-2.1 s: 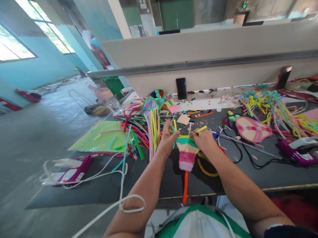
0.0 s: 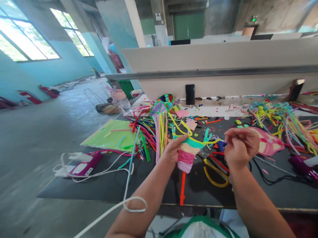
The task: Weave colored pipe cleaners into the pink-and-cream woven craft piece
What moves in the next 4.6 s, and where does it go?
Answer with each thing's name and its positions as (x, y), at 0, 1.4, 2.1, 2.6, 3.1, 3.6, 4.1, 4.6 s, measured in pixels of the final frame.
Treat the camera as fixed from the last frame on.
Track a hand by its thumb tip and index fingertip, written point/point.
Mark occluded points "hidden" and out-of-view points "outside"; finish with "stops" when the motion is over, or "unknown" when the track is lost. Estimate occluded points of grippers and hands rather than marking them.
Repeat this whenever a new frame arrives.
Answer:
striped woven pipe-cleaner piece with orange stem: (187, 153) (188, 156) (186, 152) (188, 150) (190, 146) (192, 149) (187, 155) (186, 156)
yellow pipe cleaner: (191, 137) (192, 139) (187, 135) (189, 135) (192, 131) (198, 134) (192, 140) (192, 140)
left hand: (188, 136)/(191, 134) (191, 139)/(195, 138) (186, 134)/(187, 133) (186, 134)/(187, 131) (172, 127)/(167, 123) (197, 135)/(201, 134) (190, 141)/(190, 143) (189, 141)/(190, 144)
right hand: (234, 137)/(238, 133) (198, 141)/(196, 137) (198, 142)/(197, 138) (201, 136)/(198, 135) (203, 133)/(204, 136) (204, 134)/(203, 135) (195, 138)/(195, 139) (194, 143)/(196, 141)

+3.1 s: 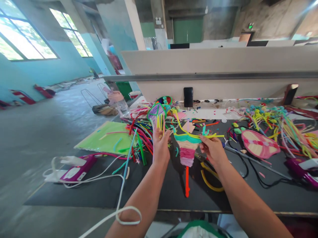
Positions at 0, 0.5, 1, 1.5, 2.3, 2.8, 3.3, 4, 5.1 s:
striped woven pipe-cleaner piece with orange stem: (187, 149) (189, 152) (184, 159) stops
yellow pipe cleaner: (189, 134) (195, 138) (189, 143) (189, 143) (190, 142) (192, 142) (189, 143) (190, 142) (192, 142)
left hand: (169, 131)/(165, 126) (194, 138)/(198, 137) (187, 144)/(188, 146) (186, 144)/(187, 148) (188, 141)/(191, 142) (187, 144)/(188, 146) (180, 140)/(190, 135) (189, 143)/(189, 143) (192, 143)/(191, 146)
right hand: (200, 136)/(201, 139) (201, 138)/(200, 139) (192, 142)/(192, 142) (191, 147)/(193, 144) (189, 147)/(191, 147) (190, 143)/(191, 148) (193, 140)/(193, 146) (192, 141)/(191, 147) (196, 138)/(196, 141)

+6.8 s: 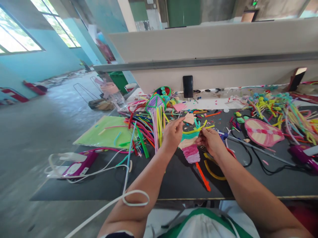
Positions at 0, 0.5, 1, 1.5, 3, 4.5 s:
yellow pipe cleaner: (190, 132) (190, 133) (194, 131) stops
left hand: (182, 123)/(185, 118) (181, 124)/(185, 120) (192, 131)/(195, 129) (193, 132)/(195, 133) (194, 132)/(197, 132) (196, 134)/(200, 134)

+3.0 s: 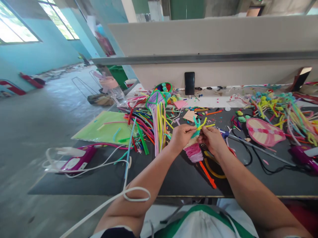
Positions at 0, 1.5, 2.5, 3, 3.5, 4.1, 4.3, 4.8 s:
striped woven pipe-cleaner piece with orange stem: (193, 147) (194, 150) (194, 149) (195, 144) (198, 138) (192, 145) (188, 147) (186, 149)
yellow pipe cleaner: (197, 129) (198, 129) (202, 125) (193, 132) (196, 123) (200, 132) (198, 133) (197, 137)
left hand: (196, 130)/(198, 129) (197, 131)/(201, 132) (200, 126)/(200, 130) (195, 111)/(190, 96) (183, 129)/(181, 128) (193, 127)/(192, 122) (190, 130)/(191, 124) (188, 132)/(188, 126)

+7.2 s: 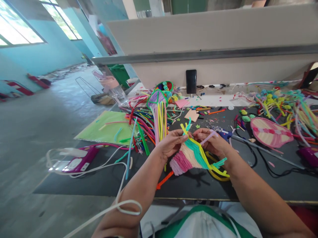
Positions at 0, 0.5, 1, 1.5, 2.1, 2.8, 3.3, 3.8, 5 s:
left hand: (188, 138)/(192, 135) (191, 139)/(192, 132) (190, 140)/(186, 133) (190, 138)/(186, 135) (188, 133)/(185, 131) (192, 135)/(191, 134) (189, 132)/(186, 133) (193, 134)/(189, 134) (196, 136)/(194, 136)
right hand: (199, 136)/(195, 135) (194, 141)/(194, 140) (191, 140)/(193, 140) (189, 140)/(192, 139) (190, 141)/(192, 140) (190, 141)/(192, 139) (194, 132)/(192, 133) stops

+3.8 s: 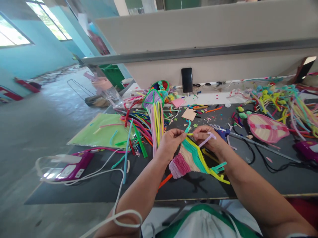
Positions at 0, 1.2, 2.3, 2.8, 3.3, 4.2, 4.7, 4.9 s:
striped woven pipe-cleaner piece with orange stem: (187, 159) (190, 160) (192, 164) (191, 165) (193, 165) (194, 163) (197, 164) (195, 157)
yellow pipe cleaner: (198, 149) (202, 151) (203, 154) (203, 154) (203, 155) (204, 154) (208, 154) (206, 145)
left hand: (190, 134)/(186, 134) (193, 136)/(191, 135) (191, 133)/(189, 135) (190, 131)/(188, 136) (193, 131)/(192, 132) (196, 141)/(193, 143) (199, 142)/(195, 143) (195, 135)/(191, 136)
right hand: (194, 135)/(195, 135) (193, 133)/(191, 132) (191, 135)/(192, 134) (190, 137)/(192, 134) (192, 135)/(194, 134) (194, 135)/(195, 127) (195, 134)/(196, 125) (203, 127)/(202, 117)

